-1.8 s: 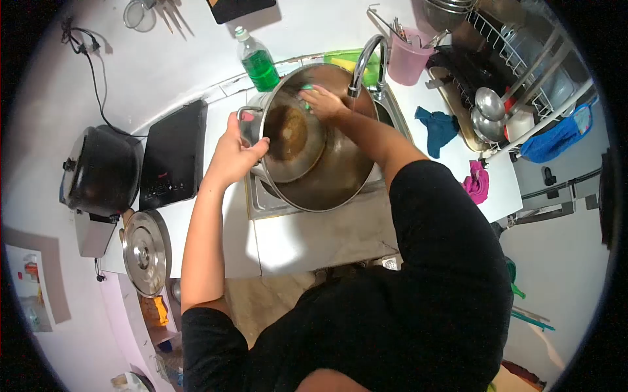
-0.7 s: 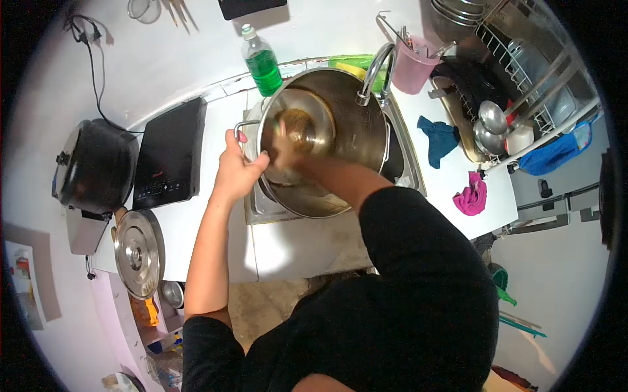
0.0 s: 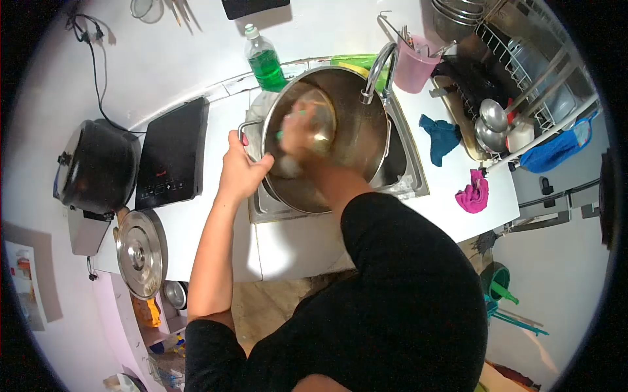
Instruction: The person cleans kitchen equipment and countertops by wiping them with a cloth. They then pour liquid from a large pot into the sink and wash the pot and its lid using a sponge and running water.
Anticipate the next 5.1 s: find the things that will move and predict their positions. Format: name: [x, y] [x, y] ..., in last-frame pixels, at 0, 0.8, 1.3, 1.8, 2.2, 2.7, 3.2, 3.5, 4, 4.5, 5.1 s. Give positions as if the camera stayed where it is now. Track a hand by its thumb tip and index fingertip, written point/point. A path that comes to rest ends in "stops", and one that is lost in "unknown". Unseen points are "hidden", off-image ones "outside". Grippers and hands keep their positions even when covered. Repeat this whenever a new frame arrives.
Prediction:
large stainless steel pot: [322, 139] [319, 143] [324, 143] [324, 145] [321, 144] [317, 154] [315, 154] [322, 153] [321, 148] [328, 142] [321, 143]
green and yellow sponge: [282, 134] [294, 126] [302, 168] [299, 153] [316, 121] [321, 105] [327, 86] [331, 72] [323, 84] [316, 94] [309, 105]
left hand: [266, 158]/[246, 145] [272, 159]/[248, 151] [272, 162]/[247, 154] [273, 163]/[247, 155] [274, 165]/[249, 156] [271, 147]/[246, 152] [270, 144]/[242, 143] [279, 159]/[249, 138] [282, 149]/[252, 143] [276, 151]/[252, 141] [276, 154]/[251, 139]
right hand: [295, 119]/[304, 103] [267, 143]/[266, 130] [301, 164]/[304, 154] [300, 147]/[302, 145] [312, 115]/[309, 110] [283, 88]/[259, 91] [287, 184]/[278, 174] [351, 94]/[330, 85] [279, 172]/[268, 174] [265, 150]/[266, 132] [281, 124]/[290, 104]

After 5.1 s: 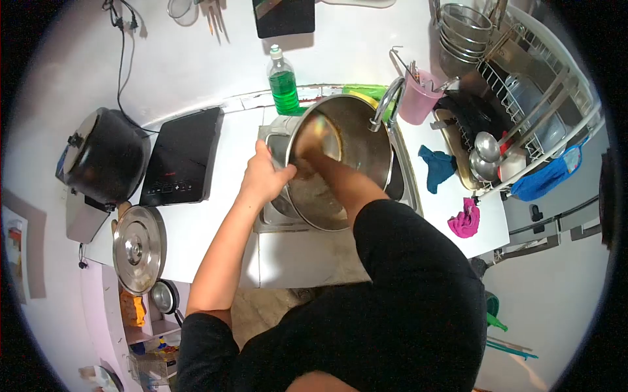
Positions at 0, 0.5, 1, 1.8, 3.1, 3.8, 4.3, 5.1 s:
large stainless steel pot: [332, 162] [330, 166] [335, 162] [301, 176] [327, 173] [333, 165] [332, 166] [336, 169]
green and yellow sponge: [320, 127] [347, 130] [372, 133] hidden [335, 152] [320, 173] [372, 152] [366, 139]
left hand: [291, 167]/[269, 151] [271, 145]/[281, 145] [286, 160]/[291, 153] [261, 121]/[229, 115] [315, 134]/[305, 134] [293, 133]/[293, 139] [289, 130]/[290, 133] [297, 129]/[300, 136]
right hand: [292, 142]/[302, 125] [292, 173]/[287, 166] [365, 143]/[372, 133] [312, 165]/[296, 154] [341, 144]/[348, 140] [330, 168]/[335, 158] [363, 157]/[363, 157] [361, 146]/[361, 132]

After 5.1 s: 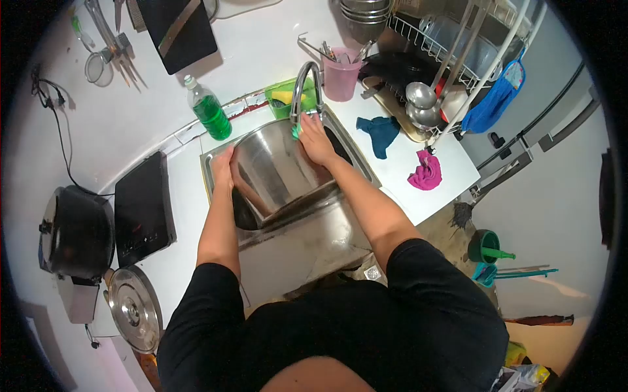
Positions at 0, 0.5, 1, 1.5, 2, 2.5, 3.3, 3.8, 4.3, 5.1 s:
green and yellow sponge: [297, 131] [307, 155] [283, 134] [290, 148] [288, 127] [305, 130] hidden hidden [313, 117] [308, 159]
left hand: [231, 146]/[236, 152] [289, 128]/[269, 130] [258, 134]/[244, 153] [247, 140]/[240, 156] [274, 133]/[254, 128] [225, 161]/[225, 159] [253, 133]/[245, 147] [236, 131]/[238, 143] [215, 148]/[218, 155] [262, 127]/[243, 142]
right hand: [294, 140]/[290, 127] [305, 166]/[304, 164] [285, 141]/[280, 129] [294, 145]/[293, 137] [279, 139]/[279, 122] [294, 139]/[292, 136] [306, 121]/[303, 118] [304, 147]/[303, 141] [301, 118]/[318, 108] [309, 169]/[310, 157]

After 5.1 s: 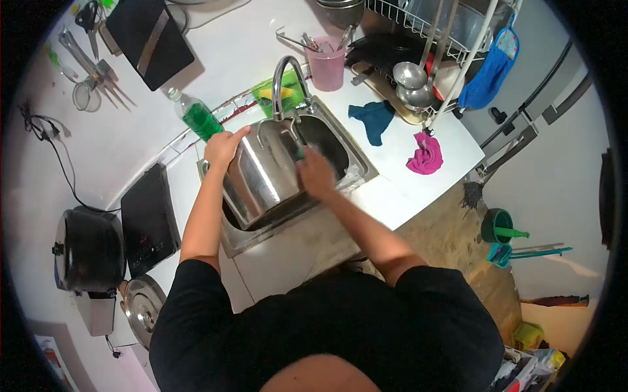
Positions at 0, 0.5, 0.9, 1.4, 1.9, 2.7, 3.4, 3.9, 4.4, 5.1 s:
large stainless steel pot: [265, 173] [256, 159] [260, 161] [268, 166] [272, 170] [272, 169] [281, 159] [275, 172] [279, 165] [269, 173]
green and yellow sponge: [300, 154] [292, 191] [308, 164] [252, 94] stops
left hand: [247, 129]/[232, 145] [195, 125]/[200, 140] [203, 133]/[207, 149] [225, 138]/[226, 153] [248, 135]/[238, 139] [285, 145]/[267, 123] [242, 181]/[252, 182] [281, 163]/[271, 146] [275, 136]/[261, 117] [253, 140]/[236, 144]
right hand: [299, 165]/[300, 153] [287, 183]/[288, 184] [304, 164]/[305, 158] [289, 92]/[288, 94] [292, 102]/[294, 106] [272, 111]/[263, 112] [258, 124]/[255, 125] [266, 140]/[265, 144] [267, 123]/[266, 128] [273, 109]/[268, 106]

